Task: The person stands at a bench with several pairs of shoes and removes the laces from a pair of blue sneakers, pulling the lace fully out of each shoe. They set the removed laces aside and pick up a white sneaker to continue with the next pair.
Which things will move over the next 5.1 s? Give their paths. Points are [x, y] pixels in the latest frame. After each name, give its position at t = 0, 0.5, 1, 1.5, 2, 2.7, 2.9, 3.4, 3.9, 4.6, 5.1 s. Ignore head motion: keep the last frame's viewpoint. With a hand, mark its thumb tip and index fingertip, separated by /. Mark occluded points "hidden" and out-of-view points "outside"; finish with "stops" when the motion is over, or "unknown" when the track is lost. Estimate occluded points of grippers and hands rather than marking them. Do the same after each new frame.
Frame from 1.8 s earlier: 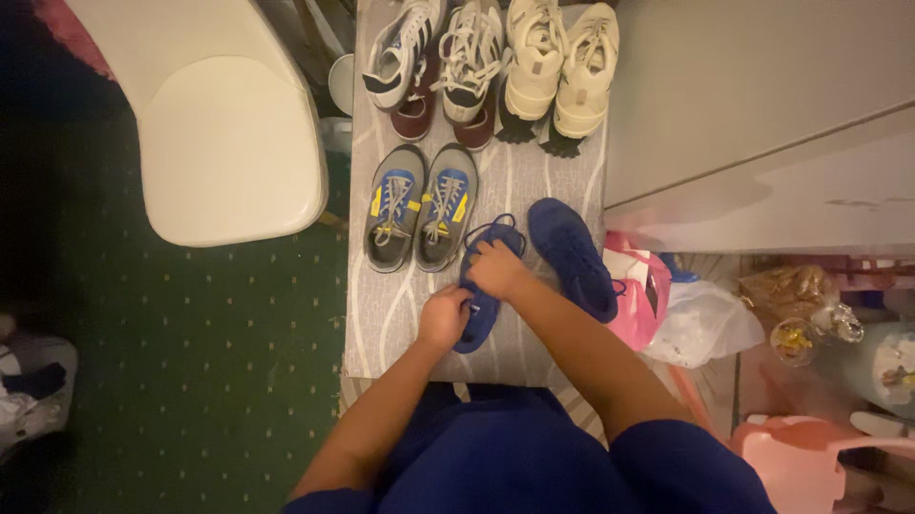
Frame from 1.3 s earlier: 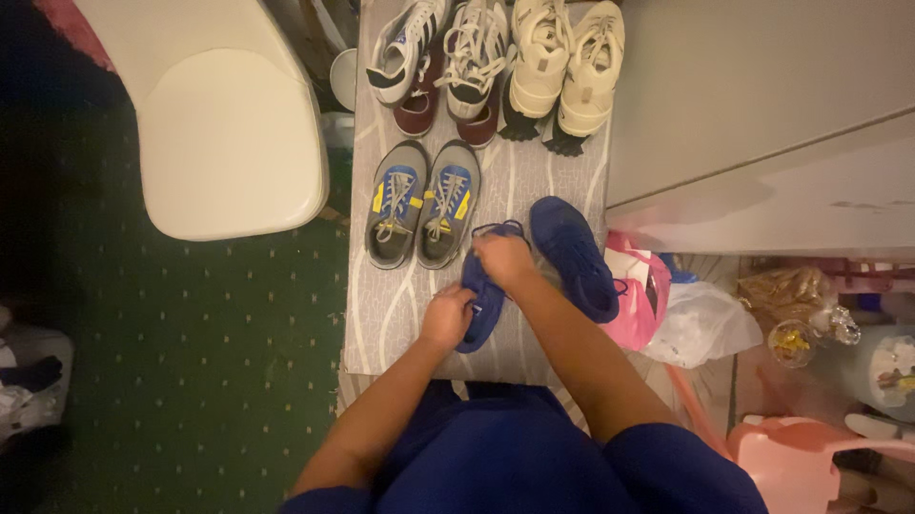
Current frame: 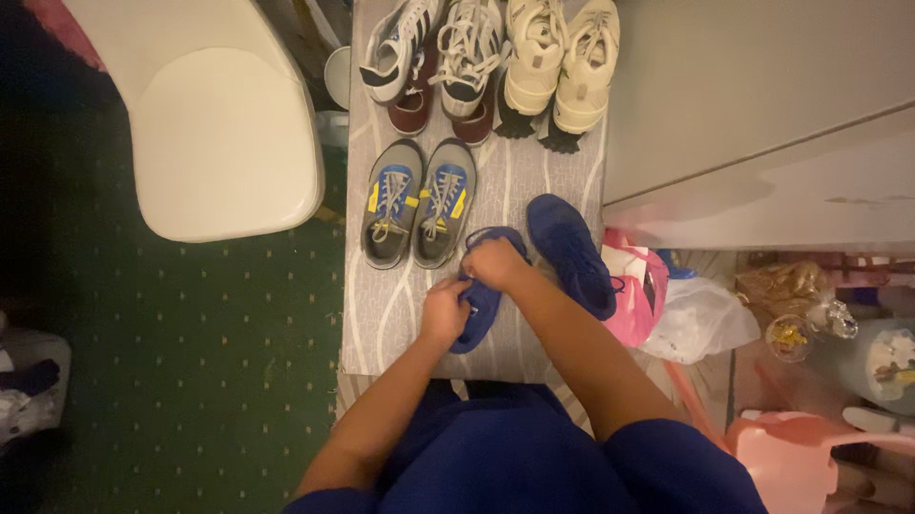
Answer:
blue shoelace: [483, 240] [485, 250] [482, 260] [480, 261] [480, 264] [478, 273] [470, 265] [483, 276] [438, 298] [480, 274] [447, 288]
left hand: [463, 302]/[468, 283] [461, 304]/[467, 284] [463, 290]/[463, 282] [461, 292]/[461, 283] [464, 301]/[464, 290] [463, 305]/[455, 292] [469, 302]/[459, 285] [447, 261]/[439, 256] [383, 302]/[347, 291] [483, 302]/[475, 301] [483, 304]/[476, 302]
right hand: [472, 273]/[475, 275] [468, 275]/[469, 275] [480, 296]/[472, 274] [477, 294]/[477, 283] [472, 293]/[471, 284] [497, 292]/[514, 288] [477, 277]/[476, 274] [501, 277]/[500, 262] [484, 289]/[496, 288] [504, 215]/[504, 210] [513, 134]/[531, 134]

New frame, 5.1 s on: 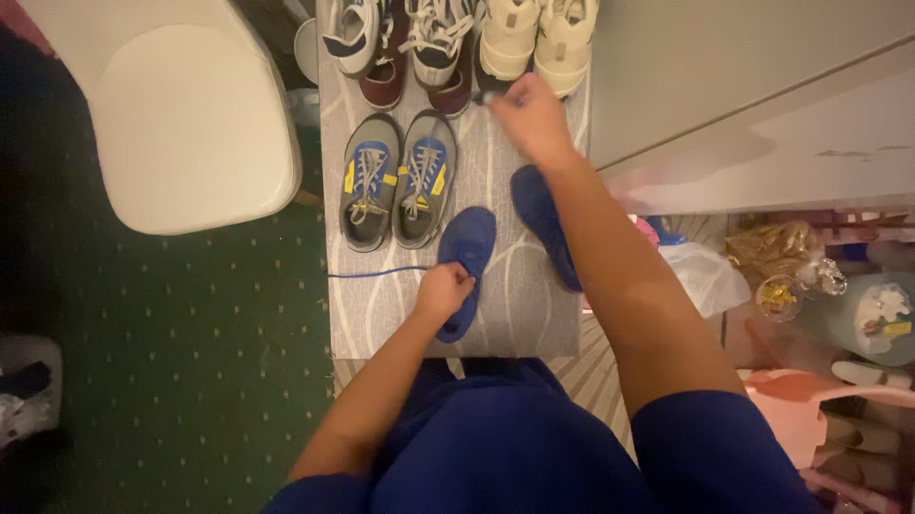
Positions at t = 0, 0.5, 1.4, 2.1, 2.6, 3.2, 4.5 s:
blue shoelace: [433, 266] [443, 225] [457, 233] [482, 223] [469, 214] [465, 214] [461, 206]
left hand: [473, 280]/[465, 279] [457, 284]/[447, 272] stops
right hand: [492, 98]/[511, 97] [458, 253]/[459, 250] [491, 213]/[494, 209] [510, 190]/[510, 187] [485, 207]/[487, 207] [477, 248]/[485, 240] [472, 177]/[475, 174]

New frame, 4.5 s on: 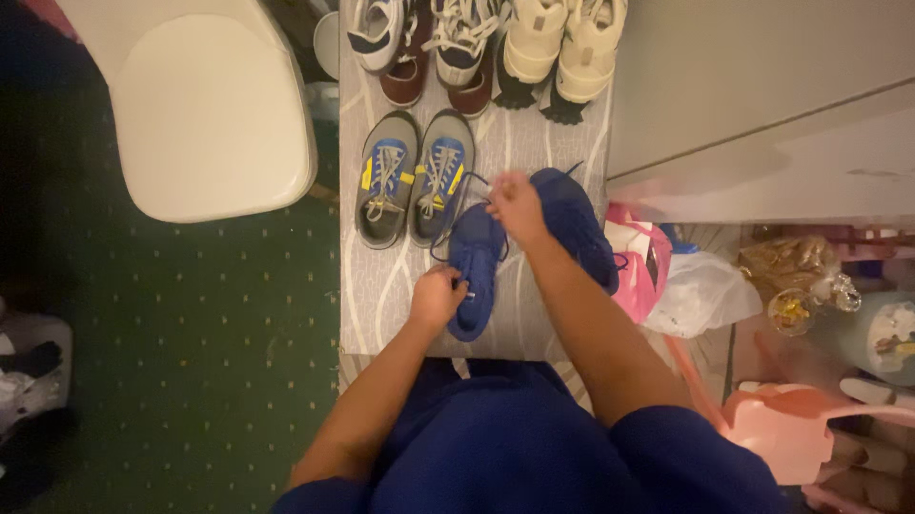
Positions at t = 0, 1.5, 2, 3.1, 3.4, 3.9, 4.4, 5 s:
blue shoelace: [478, 211] [489, 188] [492, 175] [497, 177] [496, 176] [492, 180] stops
left hand: [466, 284]/[459, 275] [465, 285]/[458, 268] [468, 282]/[467, 259] [466, 281]/[470, 254] [467, 275]/[471, 250] [462, 276]/[468, 250] stops
right hand: [490, 182]/[493, 180] [497, 193]/[514, 196] [466, 247]/[469, 242] [485, 234]/[485, 227] [471, 237]/[473, 236] [467, 246]/[464, 238] stops

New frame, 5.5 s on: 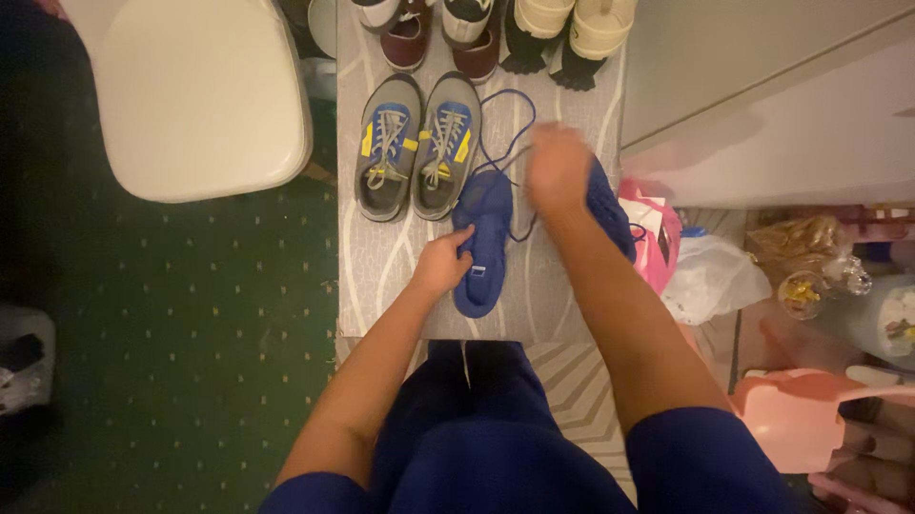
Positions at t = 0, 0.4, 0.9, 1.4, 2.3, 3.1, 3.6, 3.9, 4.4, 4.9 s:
blue shoelace: [510, 154] [511, 152] [510, 152] [521, 164] [550, 124] [574, 32] outside [508, 88] [512, 144] [585, 269]
left hand: [467, 254]/[473, 226] [465, 254]/[471, 226] [464, 256]/[470, 230] [465, 253]/[471, 226] [467, 251]/[471, 224] [486, 220]/[467, 197] [468, 85]/[479, 107] outside/[487, 4] [508, 141]/[504, 151] [483, 353]/[471, 361]
right hand: [533, 150]/[534, 142] [480, 204]/[483, 205] [485, 205]/[483, 201] [548, 143]/[549, 136] [627, 33]/[627, 39] outside outside [528, 143]/[531, 146] [586, 197]/[586, 194] [521, 235]/[526, 231]

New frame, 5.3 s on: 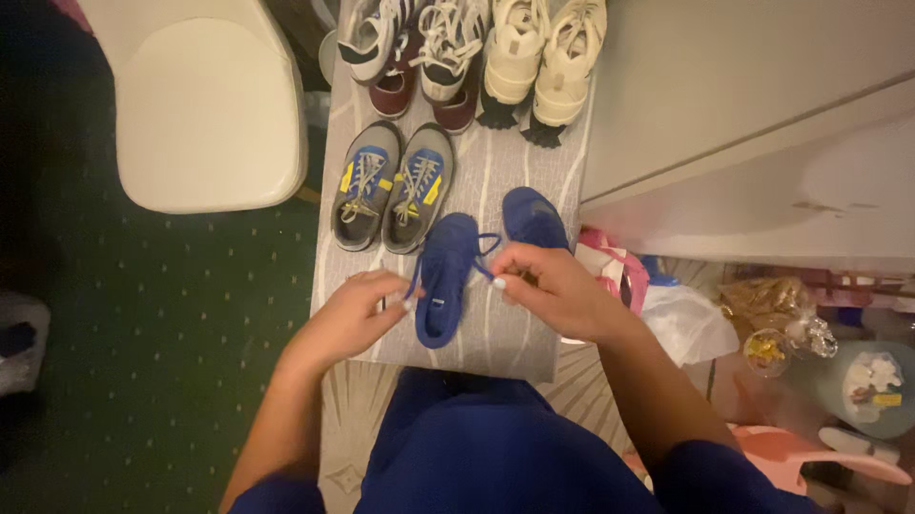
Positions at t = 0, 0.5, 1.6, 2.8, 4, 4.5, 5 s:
blue sneaker: [446, 280] [446, 280] [446, 280] [441, 274] [401, 215] stops
blue sneaker: [536, 228] [536, 228] [536, 228] hidden [450, 288] [453, 284] [456, 283]
blue shoelace: [465, 263] [372, 268] [350, 323] [358, 228] stops
blue shoelace: [558, 268] [558, 268] [558, 268] [558, 268] [558, 268] [451, 301] [455, 300]
pair of gray, blue and yellow sneakers: [392, 186] [392, 186] [388, 189] [402, 27] [398, 93] stops
left hand: [408, 310]/[417, 287] [379, 291]/[395, 263] [360, 281]/[363, 277] [434, 341]/[440, 316] [440, 325]/[431, 299] [450, 323]/[450, 310] [452, 318]/[455, 305]
right hand: [505, 285]/[497, 283] [457, 249]/[436, 230] [367, 266]/[356, 232] [394, 83]/[397, 34] [458, 333]/[478, 312] [451, 301]/[457, 292] [460, 283]/[459, 282]

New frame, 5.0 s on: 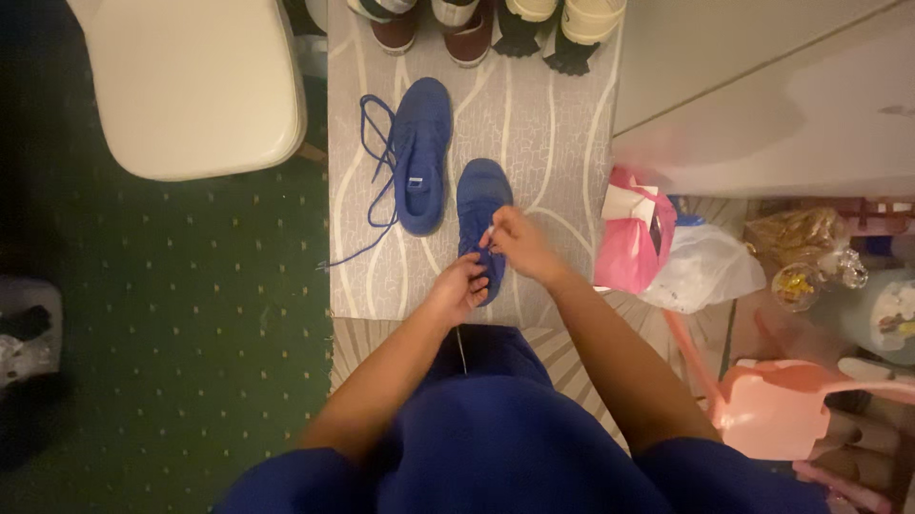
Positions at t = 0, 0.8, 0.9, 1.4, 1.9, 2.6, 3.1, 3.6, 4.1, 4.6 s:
blue shoelace: [485, 246] [492, 237] [496, 235] [500, 231] [501, 219] [488, 224] [497, 219] [510, 209] [513, 195] [510, 182]
left hand: [480, 266]/[482, 252] [488, 267]/[491, 275] [473, 257]/[473, 251] [470, 257]/[474, 252] [466, 247]/[468, 225] [423, 271]/[415, 243] [491, 273]/[485, 268] [491, 269]/[486, 265] [492, 265]/[486, 261] [466, 254]/[473, 237]
right hand: [490, 225]/[489, 225] [493, 264]/[491, 238] [492, 260]/[495, 236] [490, 258]/[485, 239] [489, 264]/[488, 252] [583, 223]/[620, 213] [492, 245]/[495, 242] [505, 195]/[508, 189] [491, 191]/[488, 196] [497, 232]/[497, 239]

